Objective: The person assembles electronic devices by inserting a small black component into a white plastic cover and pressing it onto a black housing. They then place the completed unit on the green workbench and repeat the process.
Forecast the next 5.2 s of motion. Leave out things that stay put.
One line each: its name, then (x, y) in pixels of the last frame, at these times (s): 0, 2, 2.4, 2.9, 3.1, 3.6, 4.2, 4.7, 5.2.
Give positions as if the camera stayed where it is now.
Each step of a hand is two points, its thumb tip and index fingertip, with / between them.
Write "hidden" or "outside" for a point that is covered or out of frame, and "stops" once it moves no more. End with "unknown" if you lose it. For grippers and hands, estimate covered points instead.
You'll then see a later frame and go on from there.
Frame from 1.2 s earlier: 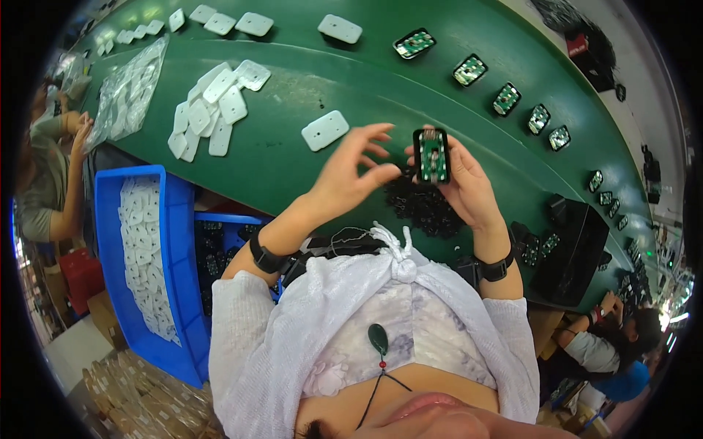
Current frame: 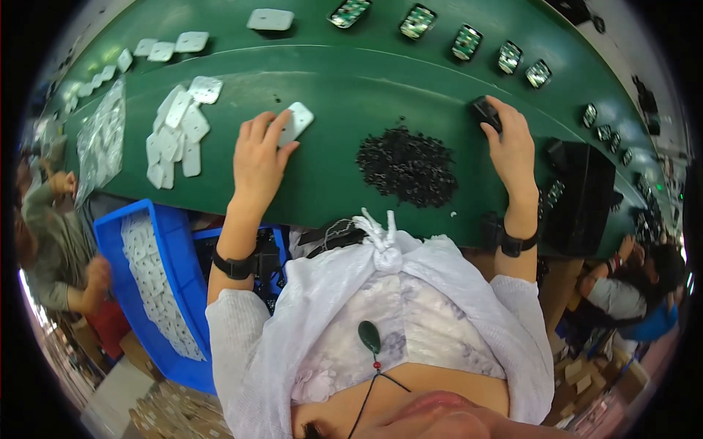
black housing with circuit board: (349, 12) (349, 12) (349, 12) (349, 12) (349, 12) (349, 12) (349, 12) (301, 7) (385, 90)
white plastic cover: (291, 123) (372, 91) (365, 93) (366, 95) (365, 96) (356, 104) (334, 106) (321, 104) (328, 99)
small black component: hidden (377, 107) (371, 100) (371, 101) (365, 103) (361, 112) (336, 106) (339, 102) (342, 99)
left hand: (294, 142)/(290, 113) (370, 115)/(374, 102) (366, 109)/(365, 82) (363, 110)/(367, 95) (361, 111)/(365, 104) (353, 114)/(354, 113) (317, 105)/(324, 96) (331, 93)/(324, 85) (333, 120)/(329, 86)
right hand: (487, 125)/(491, 98) (387, 103)/(388, 99) (382, 101)/(386, 100) (381, 106)/(384, 104) (376, 108)/(381, 105) (379, 105)/(390, 93) (349, 89)/(353, 83) (322, 8)/outside (403, 98)/(398, 75)

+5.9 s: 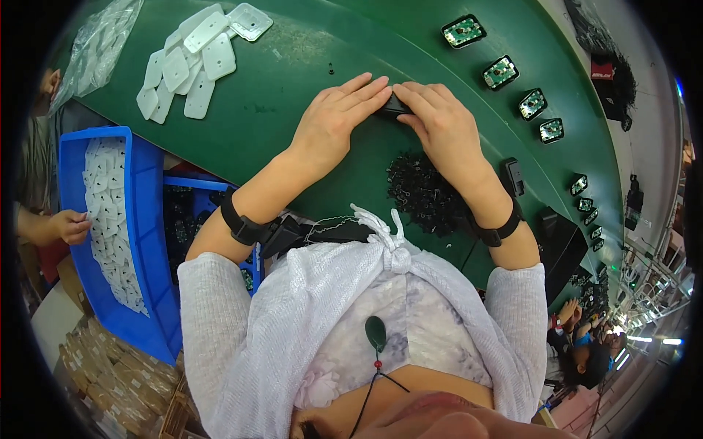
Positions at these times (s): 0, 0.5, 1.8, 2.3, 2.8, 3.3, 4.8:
black housing with circuit board: (394, 104) (402, 100) outside outside stops
black housing with circuit board: (464, 31) (464, 31) (464, 31) (464, 31) (464, 31) (464, 31) (432, 6)
white plastic cover: (249, 21) (249, 21) (258, 24) (257, 15) (386, 112) (415, 116) (365, 86)
small black component: (331, 71) (331, 71) (331, 71) (329, 74) (383, 105) (414, 124) hidden
left hand: (352, 112)/(387, 89) (377, 122)/(392, 86) (247, 27)/(270, 8) (253, 27)/(256, 14) (370, 105)/(379, 94) (396, 123)/(399, 106) (371, 74)/(360, 50)
right hand: (404, 117)/(399, 90) (417, 106)/(408, 77) outside (339, 71)/(335, 64) (391, 103)/(397, 87) (422, 124)/(436, 122) (443, 15)/outside

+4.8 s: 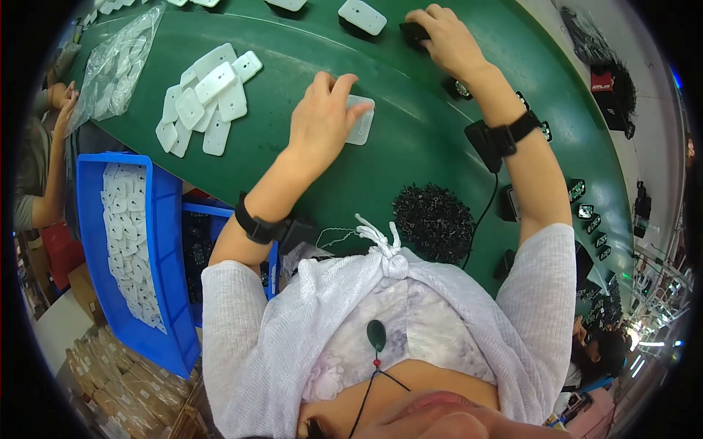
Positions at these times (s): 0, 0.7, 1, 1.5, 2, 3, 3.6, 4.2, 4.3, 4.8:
black housing with circuit board: (415, 34) (409, 128) (375, 139) (383, 137) (388, 96) (383, 53) (354, 39) stops
white plastic cover: (357, 120) (377, 131) (380, 128) (387, 122) (394, 117) (387, 39) (359, 24) stops
white plastic cover: (215, 82) (215, 82) (215, 82) (215, 82) (215, 82) (213, 77) (342, 118) (433, 197) (440, 196) (447, 175)
small black component: hidden hidden hidden hidden hidden hidden hidden (474, 212) (473, 212) (448, 188)
left hand: (362, 108)/(350, 86) (354, 145)/(369, 111) (341, 146)/(367, 121) (354, 150)/(375, 121) (384, 137)/(383, 128) (227, 68)/(215, 72) (322, 113)/(323, 112) (416, 187)/(433, 184) (424, 187)/(439, 184) (434, 184)/(448, 177)
right hand: (426, 42)/(413, 19) (426, 146)/(419, 119) (397, 152)/(379, 127) (402, 147)/(386, 120) (395, 123)/(401, 94) (388, 32)/(385, 19) (485, 211)/(490, 198) (479, 206)/(481, 207) (481, 203)/(480, 205) (456, 189)/(461, 170)

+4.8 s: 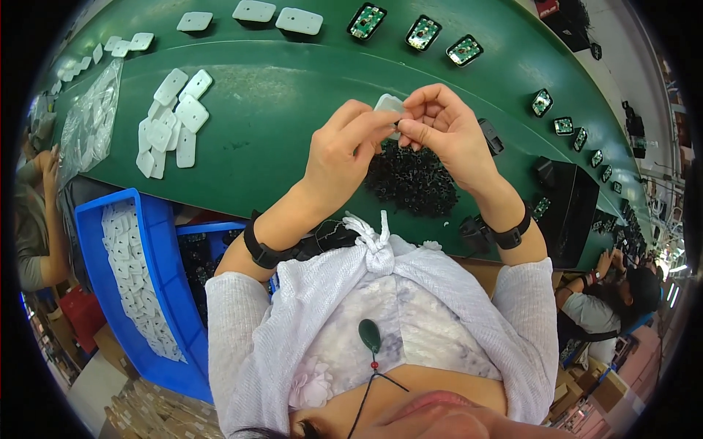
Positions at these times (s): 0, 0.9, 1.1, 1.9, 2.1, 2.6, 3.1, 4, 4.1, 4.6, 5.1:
black housing with circuit board: (366, 21) (366, 21) (366, 21) (366, 21) (348, 18) (350, 66) (304, 109) (307, 93) (300, 78) (313, 17) (321, 26)
white plastic cover: (388, 110) (371, 111) (369, 109) (333, 108) (303, 110) (305, 107) (312, 103) (326, 95) (321, 91) (323, 35) (324, 14)
small black component: (397, 125) (364, 118) (364, 119) (328, 108) (302, 108) hidden hidden hidden hidden hidden hidden
left hand: (383, 126)/(393, 114) (364, 126)/(365, 119) (360, 125)/(361, 122) (309, 103)/(317, 104) (294, 95)/(296, 91) (309, 118)/(296, 88) (288, 125)/(297, 90) (313, 112)/(301, 84) (314, 103)/(309, 92) (230, 94)/(201, 84) (197, 116)/(189, 97)
right hand: (404, 123)/(405, 105) (377, 123)/(385, 118) (371, 122)/(379, 119) (349, 79)/(357, 60) outside (360, 69)/(359, 43) (334, 109)/(316, 89) (327, 81)/(314, 64) (325, 81)/(315, 61) (323, 31)/(322, 8) (322, 6)/outside

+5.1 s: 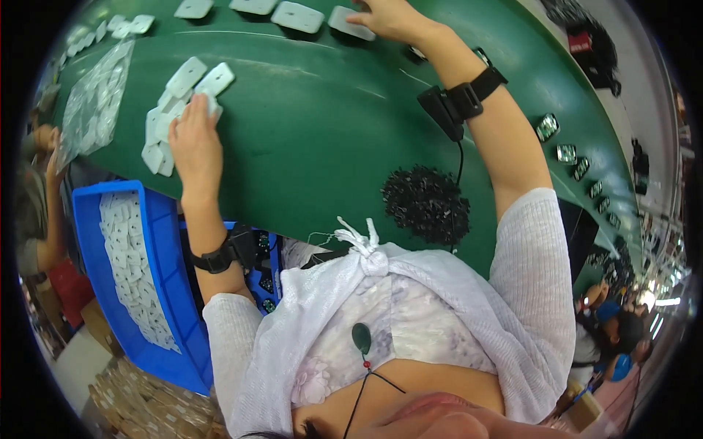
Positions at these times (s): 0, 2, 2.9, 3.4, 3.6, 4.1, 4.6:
black housing with circuit board: (349, 36) (309, 35) stops
black housing with circuit board: (417, 52) (417, 52) (417, 52) (417, 52) (417, 52) (384, 39) (409, 113)
white plastic cover: (353, 23) (312, 18) stops
white plastic cover: (208, 111) (393, 137) (389, 154) (366, 138) (333, 133) (330, 133) (354, 138)
small black component: hidden (388, 142) hidden hidden (327, 128) (341, 132) (356, 136)
left hand: (209, 116)/(202, 95) (383, 146)/(384, 135) (369, 160)/(367, 161) (333, 134)/(337, 124) (313, 108)/(317, 106) (332, 125)/(320, 102) (342, 153)/(350, 119)
right hand: (352, 13)/outside (403, 147)/(409, 141) (380, 164)/(395, 144) (357, 155)/(370, 144) (378, 105)/(393, 86) (370, 32)/(385, 16) (414, 125)/(411, 96)

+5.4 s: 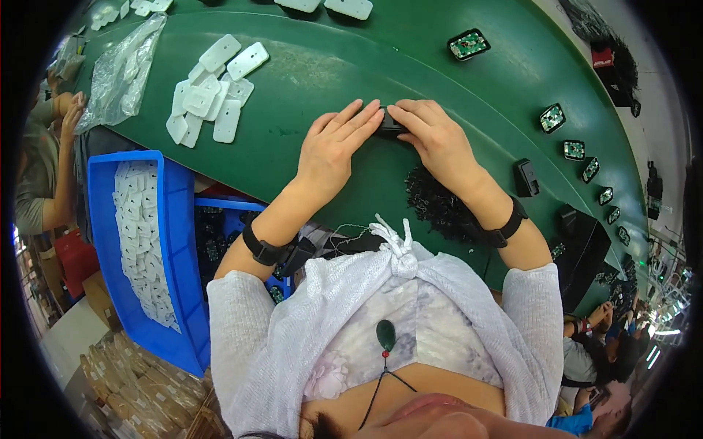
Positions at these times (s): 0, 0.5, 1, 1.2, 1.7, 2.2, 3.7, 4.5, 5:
black housing with circuit board: (390, 121) (389, 121) (397, 113) (385, 93) (402, 114) (400, 119) (380, 28) stops
white plastic cover: hidden hidden hidden (392, 112) (394, 121) (397, 121) (387, 13) stops
white plastic cover: (248, 60) (248, 60) (248, 60) (248, 60) (248, 60) (248, 60) (243, 57) (424, 157) (450, 121)
small black component: hidden hidden hidden hidden hidden hidden hidden (467, 160) (444, 143)
left hand: (352, 136)/(379, 112) (354, 141)/(377, 114) (375, 134)/(381, 101) (380, 118)/(369, 103) (394, 122)/(391, 110) (396, 122)/(390, 109) (231, 51)/(235, 32) (408, 153)/(419, 144) (439, 145)/(444, 135)
right hand: (406, 135)/(394, 109) (408, 136)/(391, 112) (404, 120)/(392, 94) (405, 105)/(392, 76) (415, 112)/(399, 90) (406, 116)/(394, 89) (494, 156)/(497, 148) (479, 159)/(475, 153) (451, 138)/(449, 145)

